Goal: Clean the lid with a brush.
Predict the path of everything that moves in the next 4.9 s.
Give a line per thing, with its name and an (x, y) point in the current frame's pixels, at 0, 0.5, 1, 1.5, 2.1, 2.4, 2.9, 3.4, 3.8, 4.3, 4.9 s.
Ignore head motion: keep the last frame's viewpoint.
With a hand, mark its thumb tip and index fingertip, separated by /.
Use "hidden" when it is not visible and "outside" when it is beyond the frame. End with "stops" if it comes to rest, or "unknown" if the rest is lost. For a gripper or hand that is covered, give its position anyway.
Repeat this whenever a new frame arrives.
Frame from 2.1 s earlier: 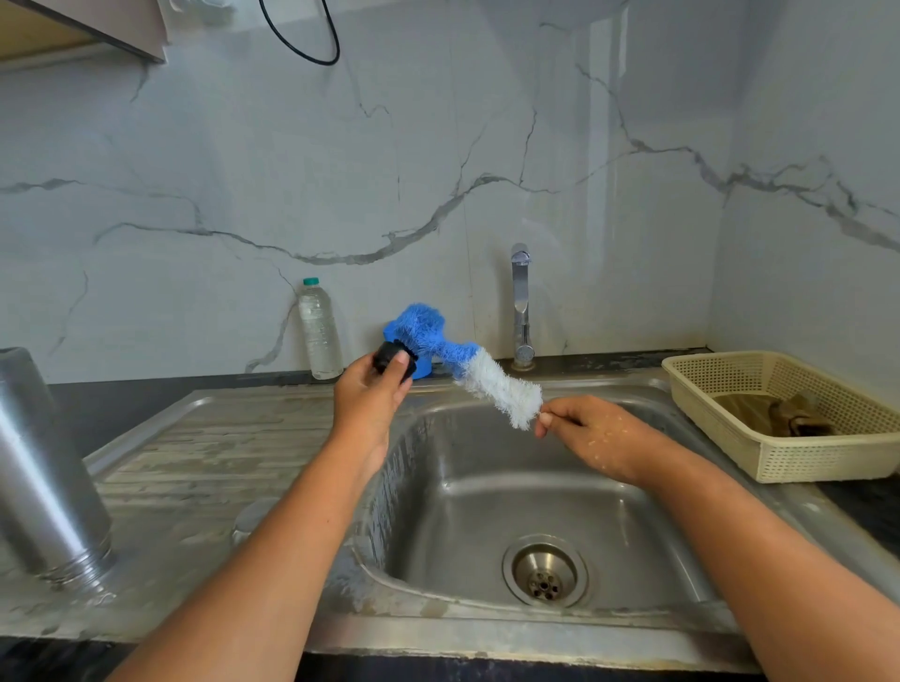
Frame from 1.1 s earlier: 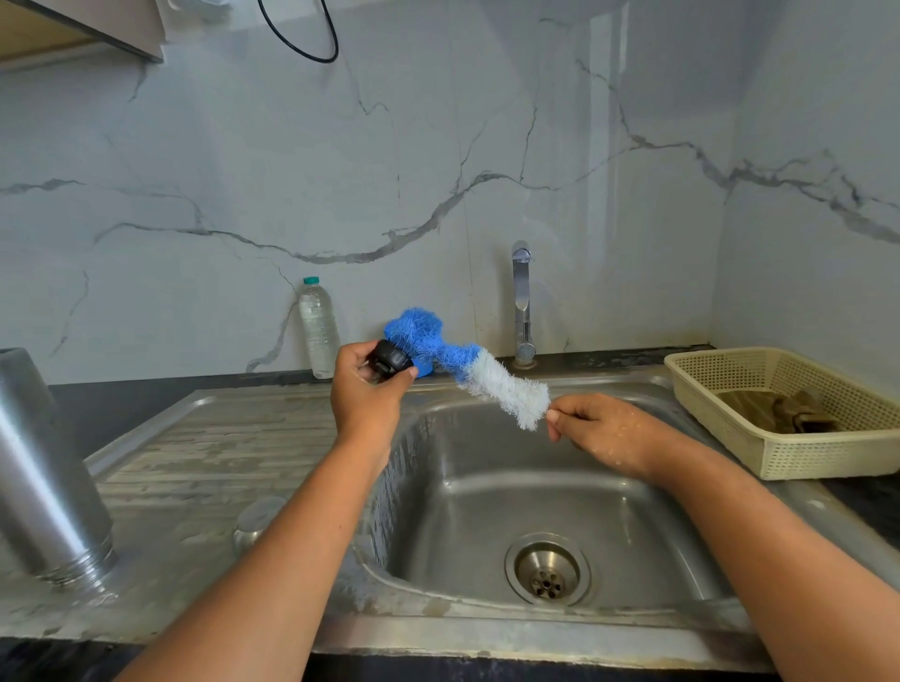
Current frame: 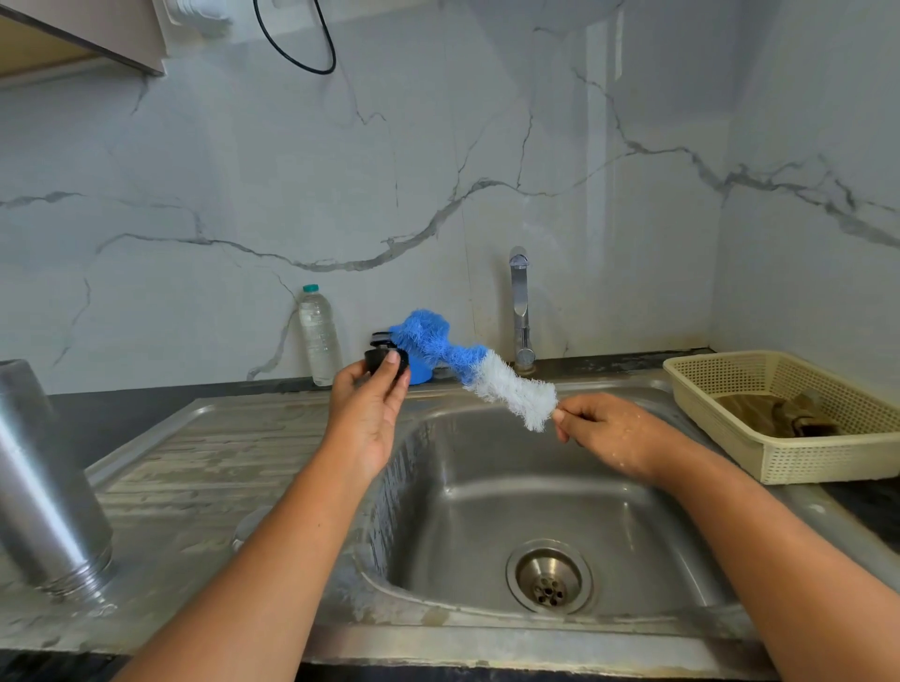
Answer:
black flask lid: (384, 359) (397, 355) (400, 363) (426, 374) (441, 365) (401, 366) (386, 382) (370, 380) (381, 383) (375, 388) (380, 400)
blue and white bottle brush: (510, 389) (512, 386) (515, 385) (514, 395) (528, 386) (520, 375) (491, 401) (498, 407) (502, 393) (498, 411) (502, 415)
left hand: (398, 360)/(385, 360) (414, 371)/(390, 359) (418, 377)/(392, 361) (438, 391)/(415, 371) (443, 381)/(437, 365) (388, 361)/(418, 360) (377, 374)/(399, 384) (364, 374)/(385, 385) (364, 375)/(382, 387) (356, 371)/(359, 389) (361, 367)/(371, 389)
right hand: (553, 412)/(565, 443) (554, 406)/(561, 441) (557, 406)/(565, 442) (552, 422)/(559, 449) (567, 412)/(570, 438) (564, 413)/(552, 429) (534, 434)/(530, 457) (547, 445)/(543, 465) (547, 415)/(543, 447) (544, 434)/(540, 460) (547, 438)/(544, 460)

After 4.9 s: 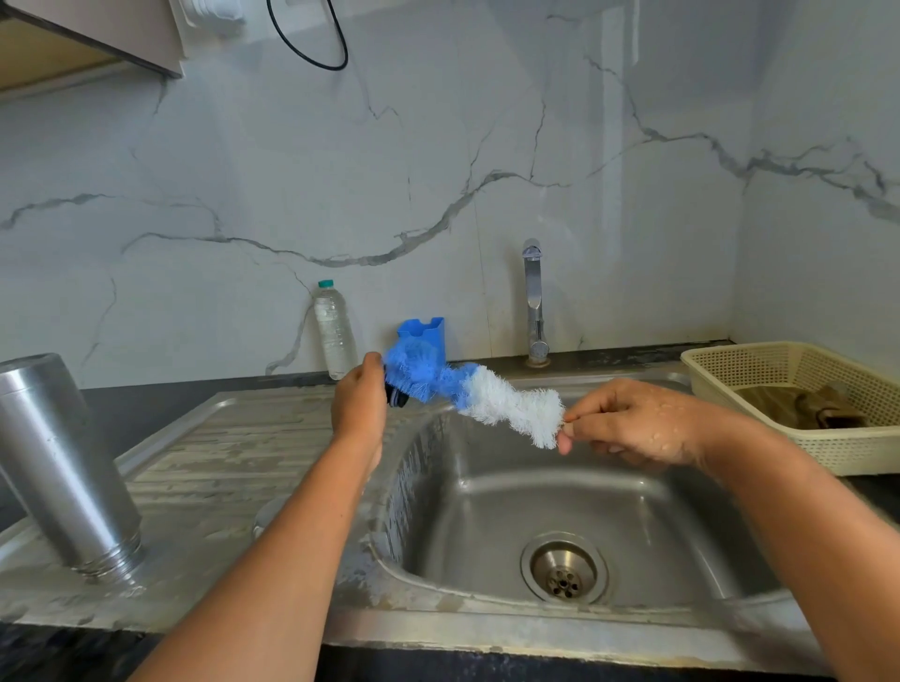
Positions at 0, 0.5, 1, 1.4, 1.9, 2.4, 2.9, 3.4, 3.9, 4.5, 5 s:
black flask lid: (394, 392) (389, 374) (393, 380) (405, 380) (397, 377) (395, 376) (420, 382) (422, 382) (408, 368) (409, 358) (395, 358)
blue and white bottle brush: (515, 406) (512, 381) (503, 397) (499, 395) (508, 402) (517, 408) (513, 407) (526, 400) (527, 394) (528, 385) (521, 392)
left hand: (375, 360)/(385, 382) (379, 373)/(401, 380) (383, 378)/(407, 381) (391, 374)/(416, 381) (390, 370)/(412, 369) (389, 374)/(409, 372) (412, 371)/(435, 378) (404, 366)/(438, 380) (395, 351)/(410, 361) (397, 350)/(407, 356) (390, 349)/(402, 354)
right hand: (561, 430)/(558, 452) (554, 404)/(550, 434) (545, 420)/(539, 449) (536, 419)/(531, 446) (547, 426)/(543, 455) (555, 438)/(554, 466) (548, 437)/(548, 466) (562, 428)/(561, 456) (564, 415)/(561, 446) (568, 404)/(564, 436) (562, 416)/(553, 439)

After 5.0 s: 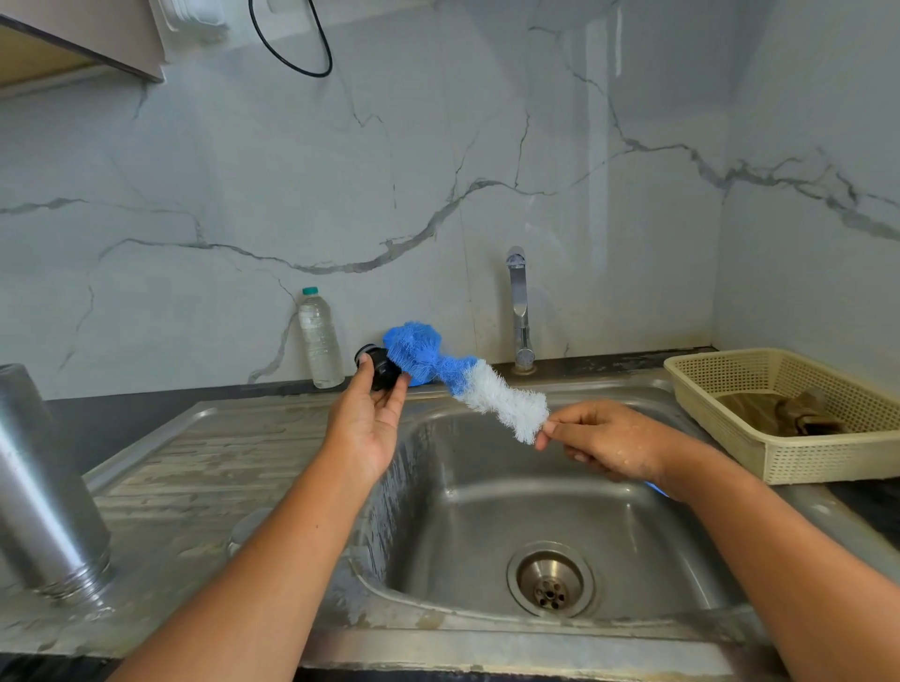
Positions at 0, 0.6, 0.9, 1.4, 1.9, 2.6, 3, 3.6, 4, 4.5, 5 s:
black flask lid: (378, 367) (393, 369) (385, 366) (392, 356) (401, 362) (393, 352) (393, 364) (384, 353) (395, 361) (383, 355) (411, 368)
left hand: (373, 357)/(385, 362) (391, 359)/(401, 358) (385, 357)/(395, 359) (391, 353)/(403, 354) (395, 353)/(407, 352) (390, 348)/(405, 346) (384, 345)/(398, 349) (383, 348)/(396, 348) (393, 356)/(402, 351) (377, 344)/(393, 341) (405, 359)/(419, 358)
right hand: (546, 424)/(537, 448) (530, 437)/(523, 459) (531, 436)/(526, 461) (535, 432)/(529, 456) (530, 433)/(525, 460) (531, 427)/(526, 455) (530, 432)/(525, 461) (537, 430)/(533, 459) (530, 428)/(528, 460) (530, 431)/(531, 464) (530, 432)/(531, 467)

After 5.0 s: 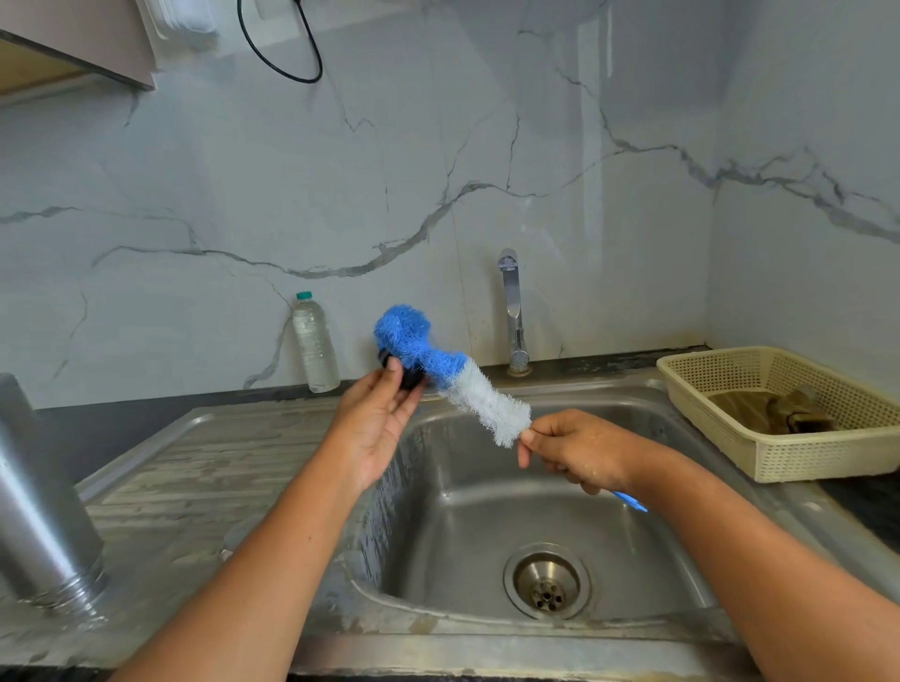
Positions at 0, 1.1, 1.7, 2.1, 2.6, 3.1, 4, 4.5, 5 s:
black flask lid: (404, 371) (375, 366) (407, 366) (386, 356) (387, 368) (401, 372) (397, 373) (399, 369) (387, 364)
left hand: (398, 363)/(411, 361) (373, 355)/(387, 352) (400, 362)/(412, 361) (382, 354)/(395, 357) (384, 359)/(391, 356) (396, 363)/(408, 363) (388, 356)/(403, 354) (387, 351)/(406, 355) (383, 349)/(401, 349)

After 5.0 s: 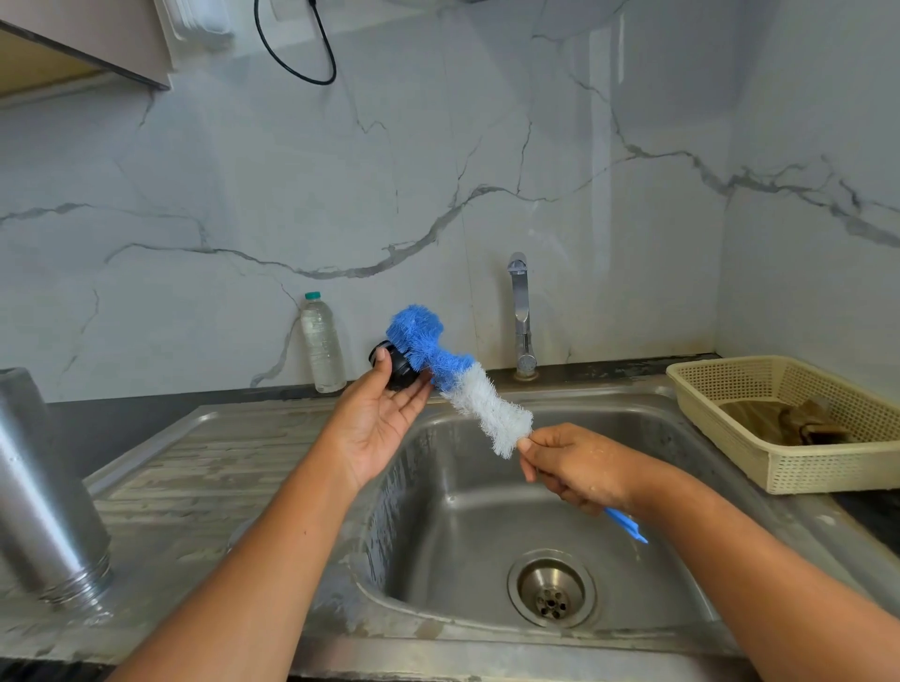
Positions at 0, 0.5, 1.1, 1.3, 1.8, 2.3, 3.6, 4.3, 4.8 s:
black flask lid: (395, 366) (388, 377) (386, 367) (394, 376) (406, 369) (370, 372) (373, 369) (394, 366) (395, 361)
left hand: (392, 351)/(410, 352) (377, 350)/(397, 352) (369, 346)/(392, 351) (379, 354)/(404, 360) (388, 354)/(418, 358) (357, 351)/(371, 355) (348, 354)/(364, 360) (390, 361)/(392, 352) (382, 357)/(395, 356)
right hand: (520, 439)/(531, 476) (518, 443)/(529, 480) (525, 440)/(538, 477) (513, 444)/(526, 482) (518, 441)/(528, 477) (523, 436)/(533, 473) (520, 427)/(518, 454) (526, 425)/(533, 454) (525, 423)/(528, 450)

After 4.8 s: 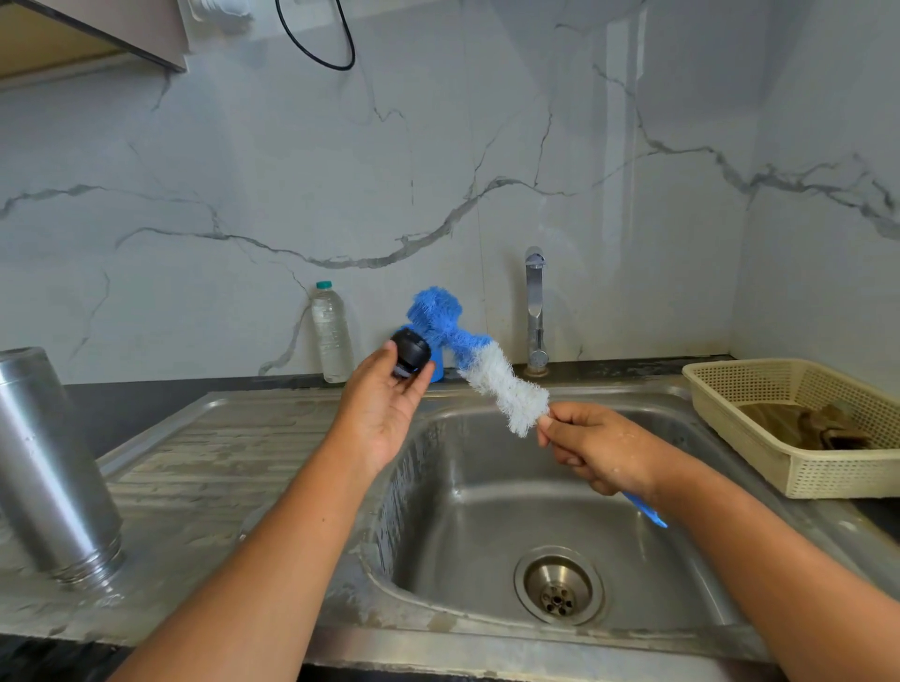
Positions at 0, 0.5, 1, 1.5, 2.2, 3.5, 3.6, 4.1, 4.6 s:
black flask lid: (409, 353) (398, 366) (389, 365) (385, 367) (381, 366) (393, 378) (387, 377) (381, 375) (411, 385)
blue and white bottle brush: (510, 389) (498, 403) (497, 404) (492, 405) (497, 405) (494, 413) (498, 414) (490, 417) (489, 413)
left hand: (397, 348)/(409, 348) (394, 362)/(400, 354) (382, 358)/(394, 352) (360, 350)/(397, 345) (373, 351)/(393, 354) (380, 359)/(398, 364) (373, 359)/(391, 362) (368, 368)/(384, 369) (402, 368)/(421, 356)
right hand: (541, 419)/(543, 446) (528, 430)/(532, 457) (529, 433)/(533, 458) (525, 431)/(528, 461) (530, 432)/(533, 460) (529, 441)/(531, 470) (532, 442)/(536, 469) (524, 445)/(528, 474) (523, 442)/(527, 471)

